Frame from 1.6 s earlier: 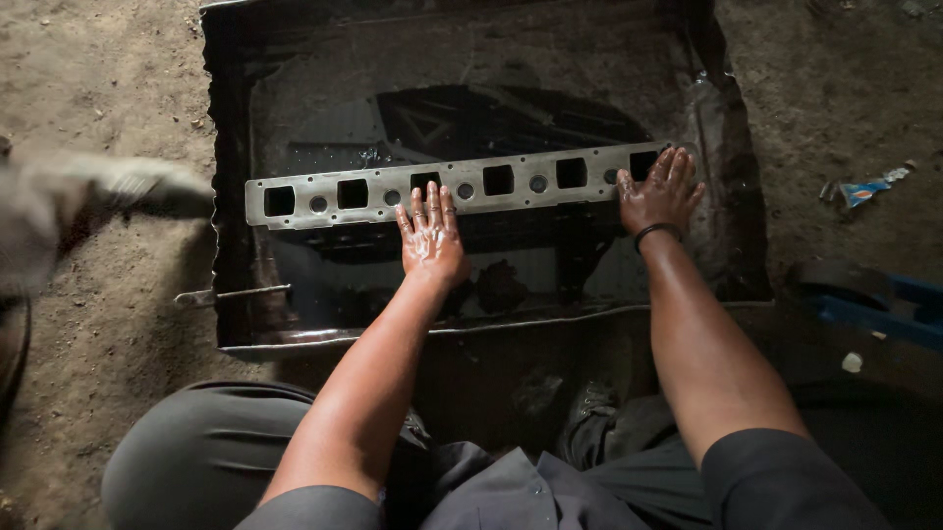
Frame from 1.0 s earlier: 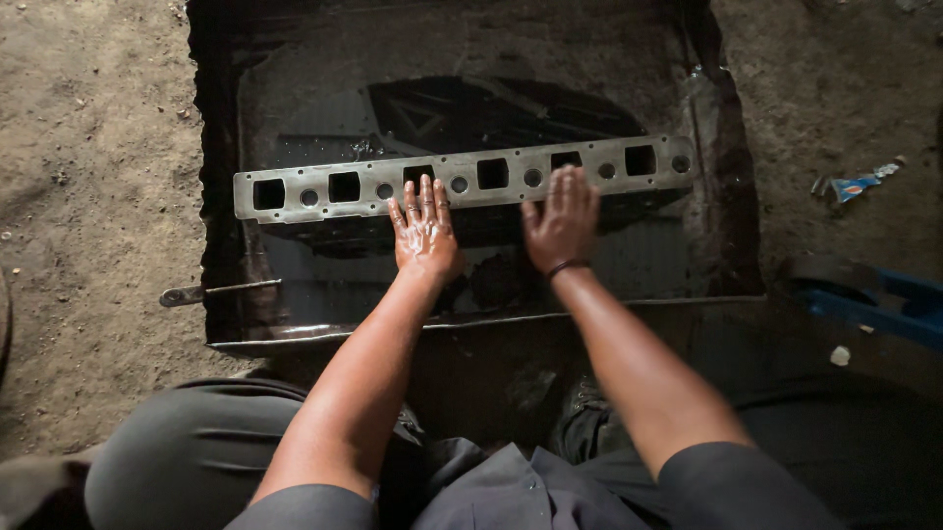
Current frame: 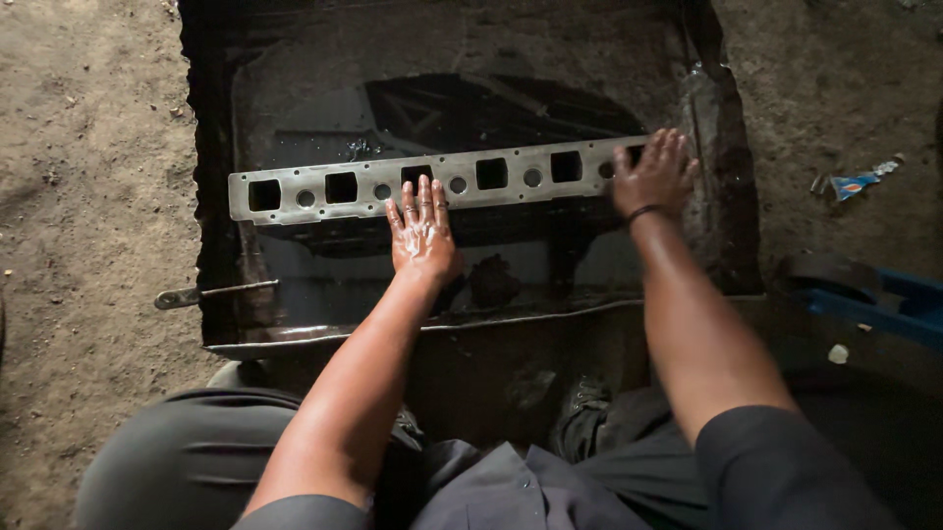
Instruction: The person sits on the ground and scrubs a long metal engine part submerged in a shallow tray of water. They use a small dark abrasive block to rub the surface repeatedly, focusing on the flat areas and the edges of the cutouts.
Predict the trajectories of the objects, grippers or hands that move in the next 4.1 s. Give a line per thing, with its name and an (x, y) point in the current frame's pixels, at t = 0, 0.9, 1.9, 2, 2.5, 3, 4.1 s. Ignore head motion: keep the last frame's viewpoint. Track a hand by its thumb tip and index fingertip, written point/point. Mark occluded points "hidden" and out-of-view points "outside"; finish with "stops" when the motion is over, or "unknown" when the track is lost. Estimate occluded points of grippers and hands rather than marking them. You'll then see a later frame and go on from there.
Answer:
left hand: (449, 243)/(432, 181) (448, 239)/(431, 179) (446, 233)/(431, 175) (449, 241)/(432, 179) (448, 242)/(435, 177) (450, 245)/(438, 178) (452, 223)/(442, 169)
right hand: (610, 147)/(652, 125) (618, 144)/(662, 123) (617, 145)/(660, 121) (634, 139)/(678, 119) (625, 145)/(670, 124) (587, 160)/(628, 130) (558, 157)/(595, 125)

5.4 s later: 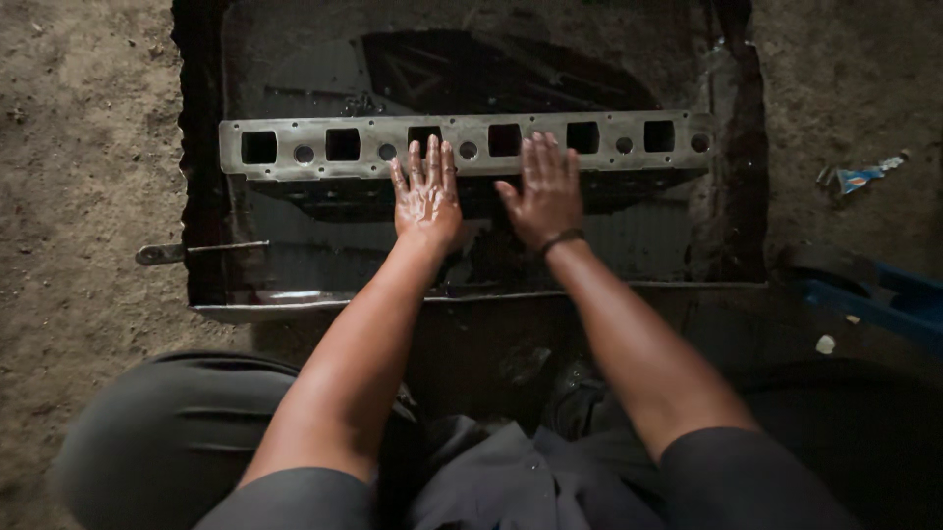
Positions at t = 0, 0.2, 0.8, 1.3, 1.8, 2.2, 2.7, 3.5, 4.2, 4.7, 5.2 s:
left hand: (464, 213)/(443, 143) (451, 200)/(443, 137) (465, 223)/(442, 150) (450, 204)/(442, 147) (395, 205)/(351, 146) (396, 197)/(354, 140) (405, 199)/(360, 140) (408, 203)/(368, 148) stops
right hand: (504, 179)/(535, 136) (541, 170)/(576, 138) (485, 215)/(497, 161) (479, 214)/(466, 163) (533, 223)/(536, 158) (558, 217)/(554, 159) (536, 217)/(527, 162) (658, 192)/(694, 146) (640, 198)/(667, 150) (635, 155)/(675, 138) (584, 142)/(621, 110)

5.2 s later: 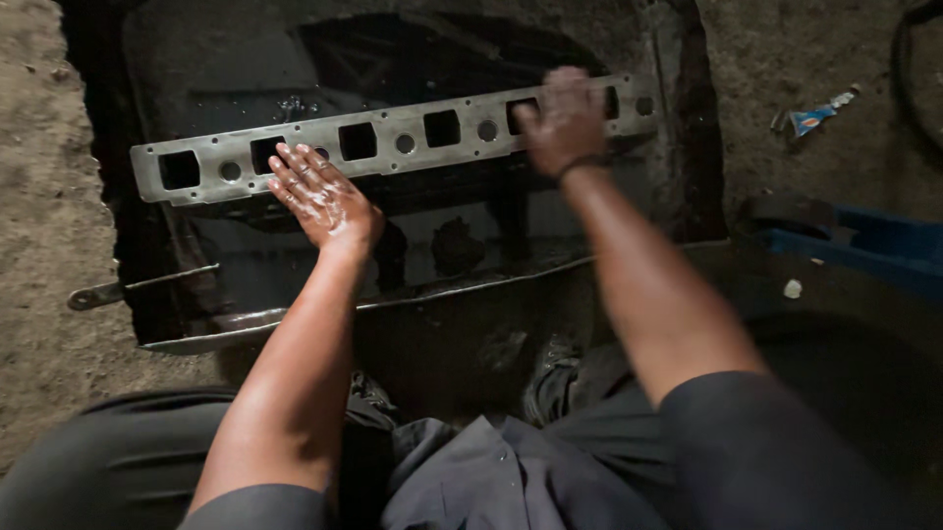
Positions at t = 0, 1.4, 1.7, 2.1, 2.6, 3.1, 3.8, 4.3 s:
left hand: (353, 189)/(294, 143) (369, 206)/(307, 142) (373, 202)/(305, 142) (382, 208)/(314, 143) (374, 201)/(309, 140) (363, 192)/(311, 142) (361, 174)/(314, 138) (356, 177)/(315, 139)
right hand: (525, 108)/(560, 69) (582, 85)/(623, 58) (500, 123)/(538, 82) (579, 85)/(624, 56) (504, 108)/(535, 73) (374, 160)/(393, 106) (369, 168)/(383, 116) (381, 157)/(401, 109)

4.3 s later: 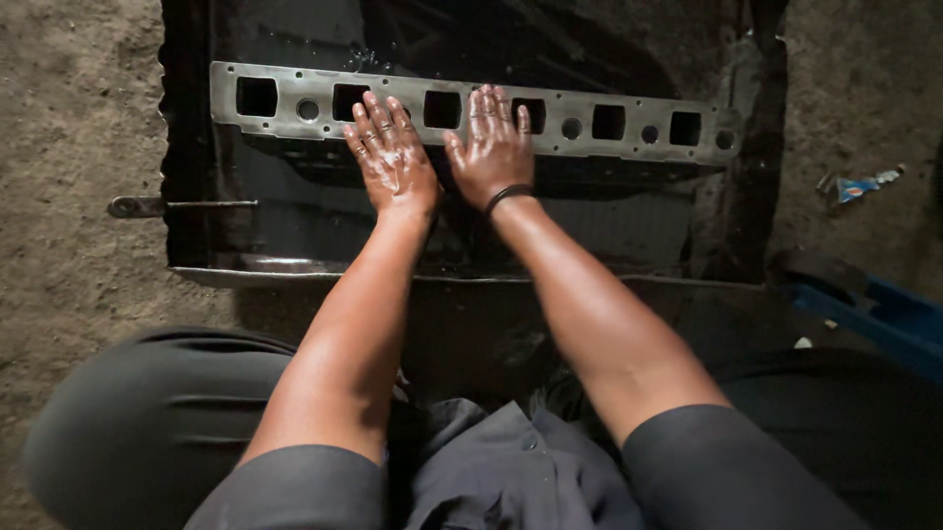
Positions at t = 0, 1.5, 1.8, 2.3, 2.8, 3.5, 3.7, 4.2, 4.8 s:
left hand: (417, 145)/(386, 96) (454, 138)/(428, 65) (453, 125)/(430, 57) (454, 143)/(428, 64) (448, 135)/(430, 60) (462, 131)/(430, 60) (458, 146)/(429, 68) (454, 138)/(428, 61) (469, 152)/(429, 62)
right hand: (455, 132)/(484, 89) (471, 150)/(491, 101) (464, 126)/(483, 75) (472, 150)/(486, 96) (480, 161)/(494, 104) (469, 121)/(487, 70) (472, 156)/(491, 99) (470, 127)/(488, 78) (522, 141)/(516, 108)

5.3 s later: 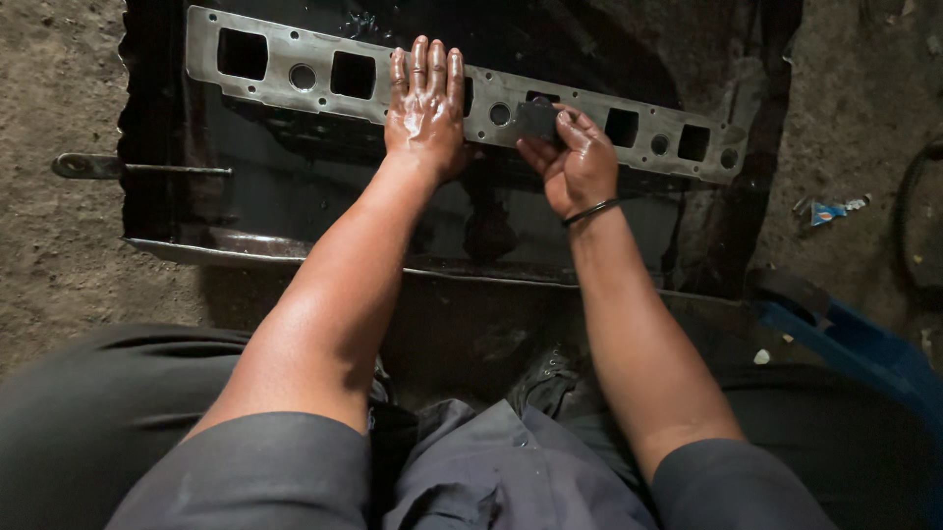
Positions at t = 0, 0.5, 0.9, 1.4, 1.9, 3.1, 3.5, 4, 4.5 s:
small dark abrasive block: (538, 121) (531, 125) (563, 118) (519, 109) hidden hidden hidden hidden hidden
left hand: (481, 148)/(451, 45) (480, 149)/(452, 44) (479, 148)/(451, 44) (475, 143)/(451, 47) (471, 125)/(452, 47) (472, 130)/(452, 45) (475, 134)/(452, 46) (475, 123)/(455, 45) (477, 119)/(458, 38)
right hand: (566, 115)/(554, 103) (544, 128)/(551, 111) (555, 128)/(564, 109) (493, 109)/(526, 88) (492, 134)/(515, 99) (488, 141)/(520, 101) (488, 141)/(520, 100) (490, 121)/(526, 85) (487, 113)/(524, 74)

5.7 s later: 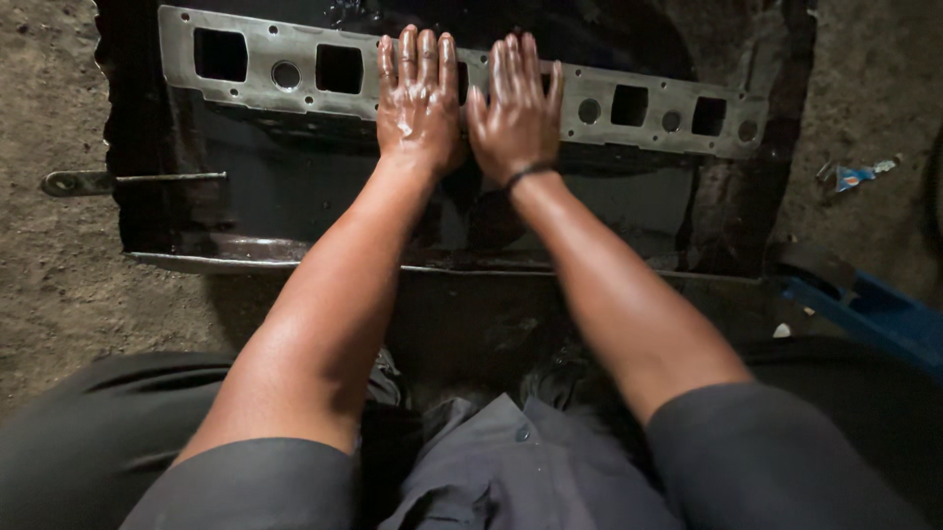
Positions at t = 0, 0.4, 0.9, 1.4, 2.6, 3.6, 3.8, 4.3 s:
right hand: (480, 98)/(502, 48) (470, 100)/(499, 47) (469, 127)/(495, 72) (471, 90)/(501, 38) (472, 93)/(505, 41) (465, 122)/(500, 68) (469, 112)/(502, 62) (473, 95)/(503, 45)

